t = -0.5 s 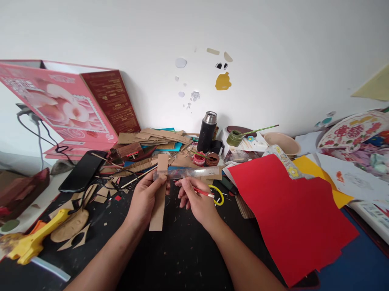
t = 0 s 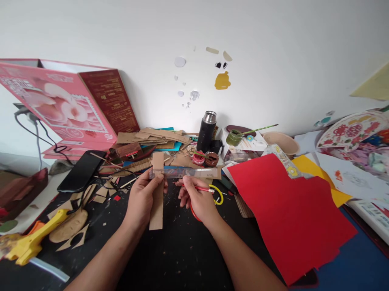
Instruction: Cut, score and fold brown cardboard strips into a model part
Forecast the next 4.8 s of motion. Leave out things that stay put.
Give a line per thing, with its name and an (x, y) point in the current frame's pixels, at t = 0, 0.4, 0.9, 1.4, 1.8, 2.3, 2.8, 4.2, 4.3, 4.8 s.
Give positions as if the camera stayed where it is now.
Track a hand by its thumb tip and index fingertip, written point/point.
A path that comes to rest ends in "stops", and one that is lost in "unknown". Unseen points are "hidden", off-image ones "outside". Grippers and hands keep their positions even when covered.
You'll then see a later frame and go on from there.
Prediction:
brown cardboard strip: (157, 192) (161, 195) (163, 195) (163, 196) (162, 197) (173, 207) stops
clear plastic ruler: (185, 172) (188, 175) (194, 175) (193, 174) (179, 182) (189, 194) stops
red pencil: (196, 187) (197, 186) (201, 186) (195, 187) (203, 188) (215, 182) stops
left hand: (168, 174)/(163, 178) (172, 177)/(168, 179) (173, 176)/(171, 173) (174, 177)/(172, 173) (176, 179)/(173, 175) (190, 191)/(187, 180) stops
right hand: (184, 174)/(175, 185) (185, 173)/(177, 187) (187, 171)/(181, 187) (182, 175)/(180, 190) (192, 174)/(183, 187) (207, 164)/(193, 173) (204, 165)/(191, 174) stops

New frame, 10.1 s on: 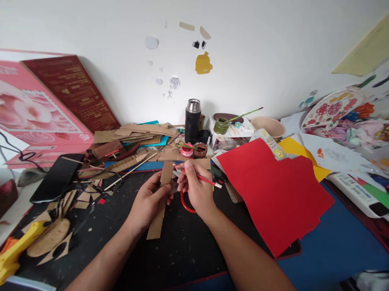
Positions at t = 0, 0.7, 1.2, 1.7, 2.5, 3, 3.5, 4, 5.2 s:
left hand: (175, 184)/(174, 174) (176, 185)/(175, 176) (176, 185)/(175, 176) (176, 185)/(175, 176) (177, 185)/(175, 176) (176, 184)/(175, 176) (176, 185)/(176, 176) (175, 184)/(174, 175) (168, 179)/(165, 175)

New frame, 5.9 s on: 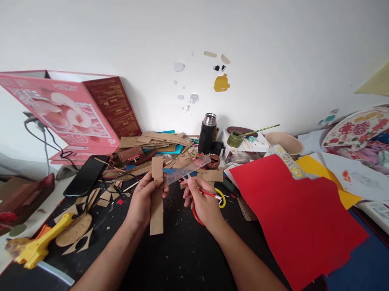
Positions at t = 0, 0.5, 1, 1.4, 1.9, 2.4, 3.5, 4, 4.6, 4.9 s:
brown cardboard strip: (157, 196) (163, 200) (161, 198) (144, 190) (166, 198) (177, 209) stops
clear plastic ruler: (187, 170) (193, 179) (196, 175) (185, 176) (186, 170) (185, 175) (154, 210) (160, 206) (162, 203) (163, 204)
red pencil: (201, 190) (208, 186) (213, 185) (211, 185) (215, 180) (212, 181) (201, 188) (198, 189) (195, 191) (191, 194)
left hand: (167, 178)/(164, 177) (174, 181)/(173, 182) (173, 179)/(171, 172) (154, 170)/(152, 167) (165, 174)/(161, 182) (174, 188)/(168, 176) (163, 183)/(155, 193) (162, 181)/(158, 192) (164, 182)/(156, 196) (164, 182)/(157, 196)
right hand: (189, 176)/(182, 186) (197, 170)/(192, 187) (199, 168)/(195, 187) (195, 170)/(190, 182) (207, 165)/(201, 179) (202, 167)/(194, 178) (187, 175)/(181, 186) (185, 176)/(179, 188) (181, 180)/(176, 192) (178, 184)/(176, 196)

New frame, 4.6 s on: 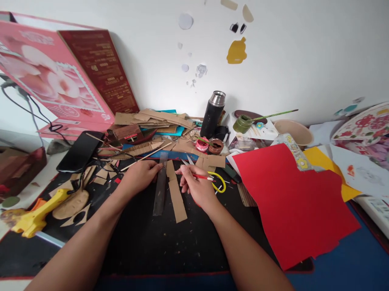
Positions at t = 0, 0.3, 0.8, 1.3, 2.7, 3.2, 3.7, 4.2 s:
red pencil: (195, 175) (191, 178) (191, 179) (191, 179) (190, 179) (187, 178) (184, 175) (182, 173)
right hand: (181, 164)/(176, 175) (177, 168)/(175, 179) (176, 169)/(174, 180) (176, 169)/(174, 181) (176, 171)/(174, 179) (173, 173)/(171, 176) (173, 165)/(170, 172) (171, 167)/(169, 168)

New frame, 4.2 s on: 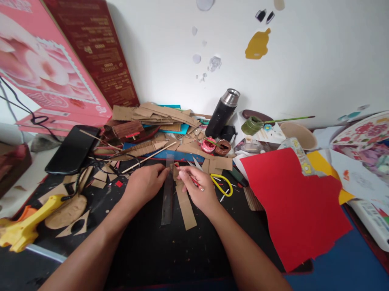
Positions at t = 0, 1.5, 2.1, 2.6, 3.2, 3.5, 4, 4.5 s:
clear plastic ruler: (168, 191) (168, 191) (171, 191) (179, 185) (186, 167) (198, 163) (182, 170) (184, 178)
red pencil: (190, 178) (194, 187) (203, 184) (204, 182) (208, 177) (216, 174) (204, 176) (198, 179)
left hand: (167, 168)/(163, 176) (167, 168)/(163, 176) (172, 168)/(164, 184) (179, 169)/(172, 179) (180, 165)/(182, 174) (195, 198)/(200, 200) (180, 186)/(184, 188) (171, 172)/(180, 167)
right hand: (180, 171)/(176, 171) (181, 175)/(178, 189) (193, 170)/(185, 179) (195, 169)/(188, 176) (195, 167)/(193, 171) (204, 162)/(202, 167) (192, 171)/(190, 173) (187, 175)/(185, 176)

